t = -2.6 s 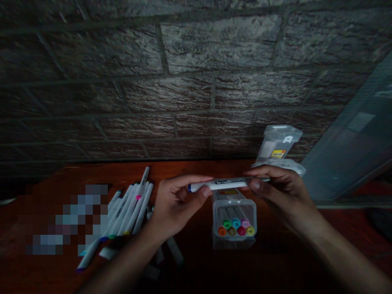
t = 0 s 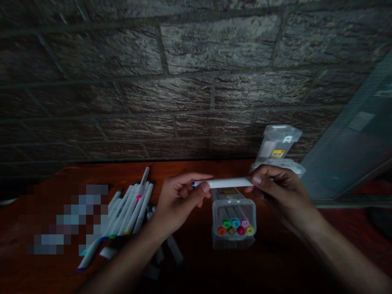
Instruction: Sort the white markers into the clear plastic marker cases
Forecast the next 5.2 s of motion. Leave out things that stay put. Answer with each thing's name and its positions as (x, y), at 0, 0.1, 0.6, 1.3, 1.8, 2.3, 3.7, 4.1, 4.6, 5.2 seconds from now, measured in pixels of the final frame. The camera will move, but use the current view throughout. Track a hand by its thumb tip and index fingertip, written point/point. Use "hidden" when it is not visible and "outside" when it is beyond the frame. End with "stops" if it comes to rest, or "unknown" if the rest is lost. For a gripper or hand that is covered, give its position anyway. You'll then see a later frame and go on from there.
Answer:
left hand: (210, 185)/(214, 178) (212, 186)/(214, 179) (212, 186)/(214, 180) (210, 186)/(215, 175) (208, 189)/(216, 177) (206, 193)/(217, 178) (211, 183)/(214, 175) (214, 186)/(213, 181) (216, 189)/(215, 183) (211, 188)/(215, 181)
right hand: (248, 175)/(249, 187) (247, 177)/(249, 188) (247, 177)/(248, 188) (250, 173)/(250, 185) (253, 169)/(254, 182) (255, 168)/(254, 181) (244, 178)/(245, 174) (242, 180)/(244, 178) (242, 180)/(242, 176) (242, 181)/(240, 175)

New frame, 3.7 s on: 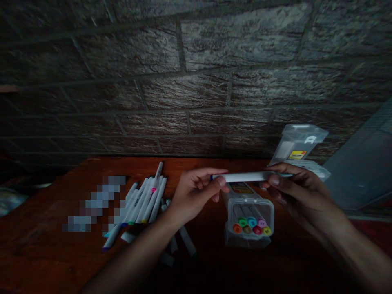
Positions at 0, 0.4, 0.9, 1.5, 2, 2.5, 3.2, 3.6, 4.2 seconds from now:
left hand: (227, 180)/(231, 172) (231, 183)/(228, 178) (232, 186)/(232, 181) (228, 185)/(231, 178) (225, 182)/(230, 173) (219, 179)/(229, 171) (217, 178)/(231, 169) (214, 178)/(231, 170) (218, 176)/(230, 170)
right hand: (265, 177)/(264, 173) (262, 179)/(263, 177) (262, 179)/(261, 174) (262, 180)/(259, 174) (264, 180)/(260, 174) (268, 177)/(263, 173) (270, 175)/(267, 174) (270, 176)/(268, 177) (272, 173)/(270, 186)

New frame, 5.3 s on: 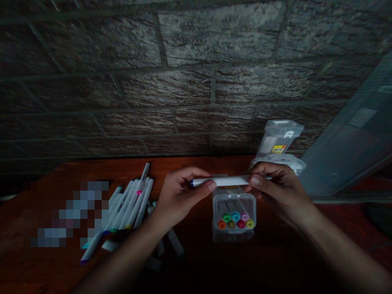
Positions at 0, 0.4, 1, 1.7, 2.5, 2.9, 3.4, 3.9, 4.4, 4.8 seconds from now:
white marker with dark blue end: (230, 180) (229, 180) (228, 179) (230, 175) (230, 173) (231, 172) (230, 175) (230, 178) (228, 180) (228, 175)
left hand: (216, 183)/(214, 181) (215, 183)/(214, 179) (212, 182)/(214, 177) (204, 177)/(215, 170) (201, 176)/(216, 166) (204, 174)/(217, 166) (209, 175)/(216, 169) (213, 181)/(214, 177) (216, 182)/(213, 179) (210, 176)/(212, 171)
right hand: (245, 178)/(246, 186) (246, 178)/(248, 187) (249, 174)/(250, 186) (252, 166)/(251, 182) (256, 162)/(254, 181) (257, 162)/(254, 182) (253, 164)/(252, 185) (248, 170)/(250, 190) (245, 176)/(246, 179) (247, 171)/(247, 169)

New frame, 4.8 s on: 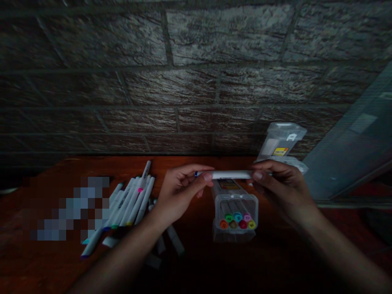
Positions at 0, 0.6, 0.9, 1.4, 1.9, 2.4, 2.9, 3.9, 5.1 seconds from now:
right hand: (250, 171)/(249, 169) (256, 165)/(254, 172) (256, 165)/(256, 175) (256, 165)/(256, 175) (251, 170)/(253, 180) (249, 175)/(251, 183) (245, 177)/(246, 171) (254, 165)/(253, 171) (256, 164)/(255, 173)

